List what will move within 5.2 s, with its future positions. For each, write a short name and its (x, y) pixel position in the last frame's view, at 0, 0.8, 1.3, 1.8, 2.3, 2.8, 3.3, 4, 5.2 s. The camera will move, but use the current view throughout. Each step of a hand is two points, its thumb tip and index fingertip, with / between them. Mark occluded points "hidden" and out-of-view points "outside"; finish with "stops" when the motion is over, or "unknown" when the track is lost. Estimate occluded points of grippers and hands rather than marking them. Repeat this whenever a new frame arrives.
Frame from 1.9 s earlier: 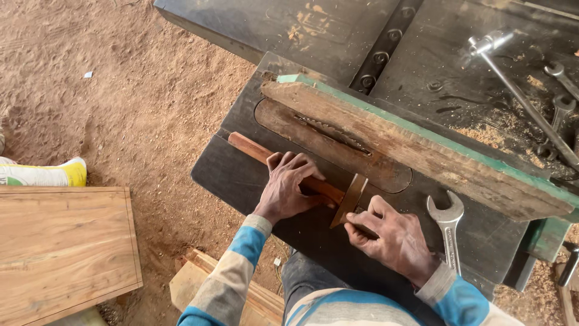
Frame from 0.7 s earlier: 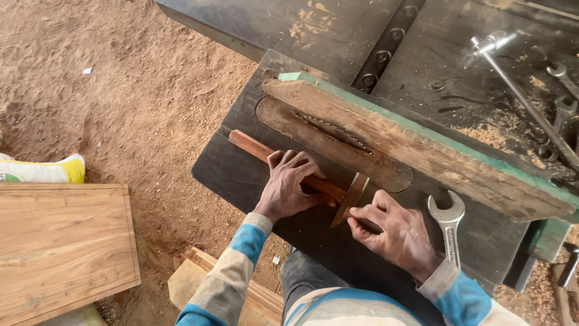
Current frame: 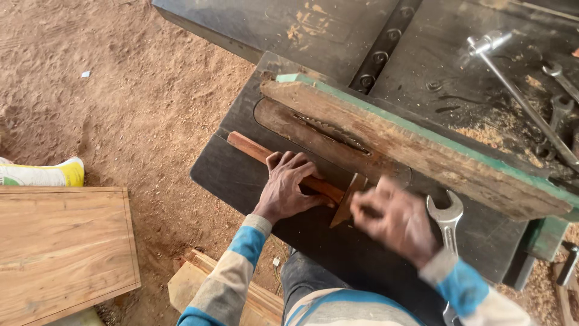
wooden-handled hammer: (309, 181) (309, 181) (311, 183) (305, 187) (301, 181) (285, 181) (290, 171) (291, 161) (292, 159)
small dark abrasive piece: (368, 211) (367, 205) (364, 222) (386, 203) (358, 221) (327, 215) (335, 215) (340, 204) (338, 192)
left hand: (331, 206)/(317, 179) (330, 206)/(316, 178) (330, 206)/(317, 179) (320, 208)/(312, 183) (274, 183)/(281, 165) (258, 178)/(265, 162) (263, 168)/(271, 152) (278, 163)/(281, 146) (279, 161)/(282, 144)
right hand: (356, 205)/(357, 197) (353, 209)/(356, 199) (352, 217)/(356, 208) (387, 206)/(386, 203) (345, 209)/(355, 206) (321, 203)/(332, 201) (326, 203)/(337, 203) (333, 188)/(344, 195) (333, 176)/(343, 185)

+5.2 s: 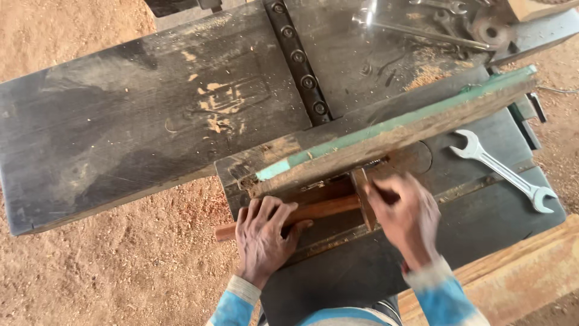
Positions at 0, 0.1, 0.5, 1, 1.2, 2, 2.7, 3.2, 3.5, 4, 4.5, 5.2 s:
small dark abrasive piece: (385, 194) (391, 207) (388, 211) (385, 194) (380, 195) (366, 187) (397, 217) (388, 216) (377, 191) (377, 207) (372, 199) (377, 210)
right hand: (367, 187)/(378, 186) (371, 196)/(383, 195) (370, 200)/(381, 199) (367, 188)/(380, 189) (364, 188)/(376, 185) (354, 181)/(367, 183) (377, 209)/(386, 205) (368, 203)/(379, 201) (361, 186)/(373, 185) (360, 193)/(371, 196) (355, 189)/(368, 191) (359, 197)/(371, 200)

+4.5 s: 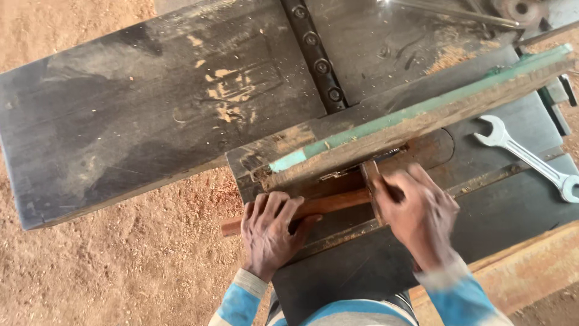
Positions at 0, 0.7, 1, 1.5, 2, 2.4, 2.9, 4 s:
small dark abrasive piece: (392, 191) (397, 202) (391, 182) (396, 200) (401, 212) (404, 212) (405, 209) (391, 193)
right hand: (374, 180)/(387, 183) (379, 189)/(390, 192) (379, 179)/(392, 183) (380, 186)/(391, 186) (382, 199)/(394, 200) (384, 200)/(396, 200) (384, 201)/(397, 203) (372, 188)/(385, 188)

